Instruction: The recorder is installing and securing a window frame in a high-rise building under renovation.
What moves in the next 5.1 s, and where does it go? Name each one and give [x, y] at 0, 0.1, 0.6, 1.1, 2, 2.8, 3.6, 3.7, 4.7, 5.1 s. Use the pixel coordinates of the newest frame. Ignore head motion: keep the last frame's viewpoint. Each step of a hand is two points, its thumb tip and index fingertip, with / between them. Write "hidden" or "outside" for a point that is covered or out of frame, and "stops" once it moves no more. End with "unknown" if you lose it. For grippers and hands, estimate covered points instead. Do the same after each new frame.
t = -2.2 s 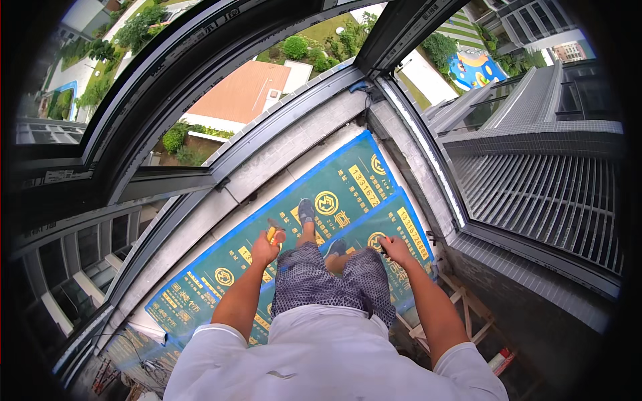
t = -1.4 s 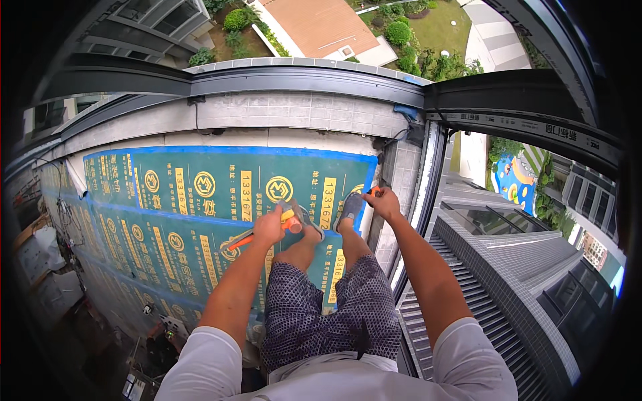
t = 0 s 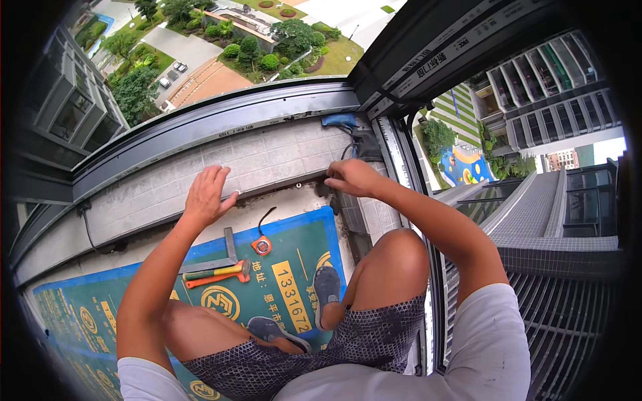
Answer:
left hand: [234, 194]/[228, 170] [231, 141]/[214, 112] [226, 105]/[207, 93] [226, 110]/[202, 100] [258, 99]/[232, 95] [249, 88]/[236, 91] [254, 91]/[241, 95] [255, 90]/[243, 95] [254, 90]/[242, 95] [251, 101]/[243, 105]
right hand: [329, 183]/[333, 175] [386, 162]/[390, 162] [411, 315]/[413, 314] [446, 246]/[449, 242] [374, 21]/[368, 8] [377, 14]/[379, 11] [381, 23]/[385, 19] [387, 21]/[392, 17] [393, 18]/[393, 17] [388, 32]/[391, 32]

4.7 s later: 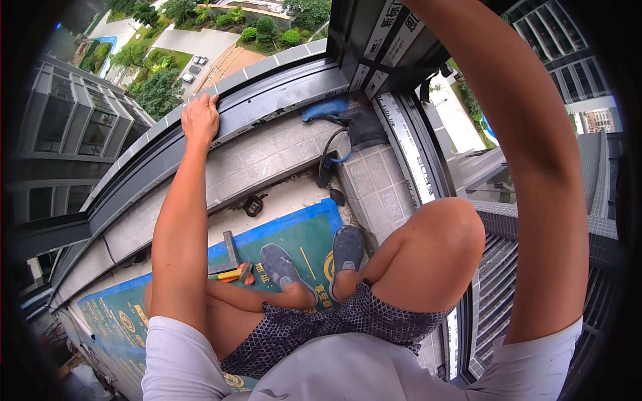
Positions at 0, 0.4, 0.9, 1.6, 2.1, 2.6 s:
right hand: outside outside outside [281, 155]/[296, 127] unknown

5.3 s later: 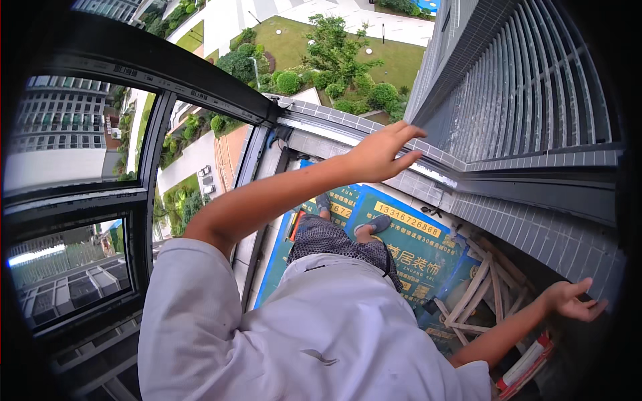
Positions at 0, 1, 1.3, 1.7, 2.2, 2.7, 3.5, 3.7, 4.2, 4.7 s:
left hand: [420, 170]/[427, 151] [291, 159]/[287, 160] [288, 133]/[285, 140] [288, 132]/[286, 140] [298, 134]/[302, 139] [275, 136]/[275, 144] [300, 151]/[296, 154] [298, 153]/[295, 156] [304, 158]/[306, 159] [304, 157]/[306, 158]
right hand: [578, 254]/[593, 268] [322, 141]/[324, 130] [321, 131]/[321, 109] stops

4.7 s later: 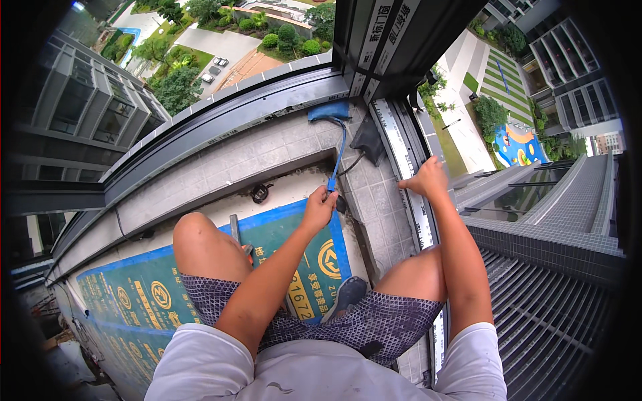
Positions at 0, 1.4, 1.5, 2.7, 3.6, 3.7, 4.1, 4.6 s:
blue air wedge with hose and pump bulb: [329, 111] [328, 110] [330, 112] [331, 112] [336, 111] [339, 111] [344, 111] [339, 111]
left hand: [337, 192]/[336, 196] [337, 192]/[335, 198] [338, 192]/[336, 198] [347, 188]/[347, 195] [340, 122]/[324, 125] [332, 118]/[320, 117] [331, 113]/[328, 115] [332, 133]/[330, 132]

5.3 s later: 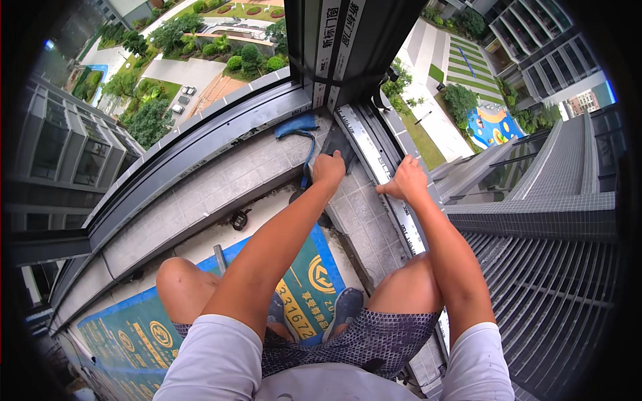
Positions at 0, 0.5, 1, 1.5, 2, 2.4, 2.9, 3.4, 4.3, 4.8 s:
blue air wedge with hose and pump bulb: [297, 126] [297, 126] [297, 126] [297, 126] [308, 123] [311, 125] [307, 121] [305, 125] [344, 114] [292, 146]
left hand: [337, 151]/[330, 162] [331, 134]/[325, 144] [329, 138]/[321, 148] [297, 135]/[284, 80] [299, 131]/[286, 85] [301, 131]/[289, 87] [300, 129]/[285, 88] [298, 126]/[281, 86] [317, 123]/[307, 80] [273, 155]/[260, 116]
right hand: [379, 191]/[412, 160] [380, 190]/[412, 160] [380, 190]/[411, 159] [380, 191]/[412, 161] [294, 201]/[308, 190] [291, 194]/[300, 197] [329, 203]/[314, 208] [327, 198]/[321, 205] [290, 65]/[285, 71] [281, 139]/[278, 137]

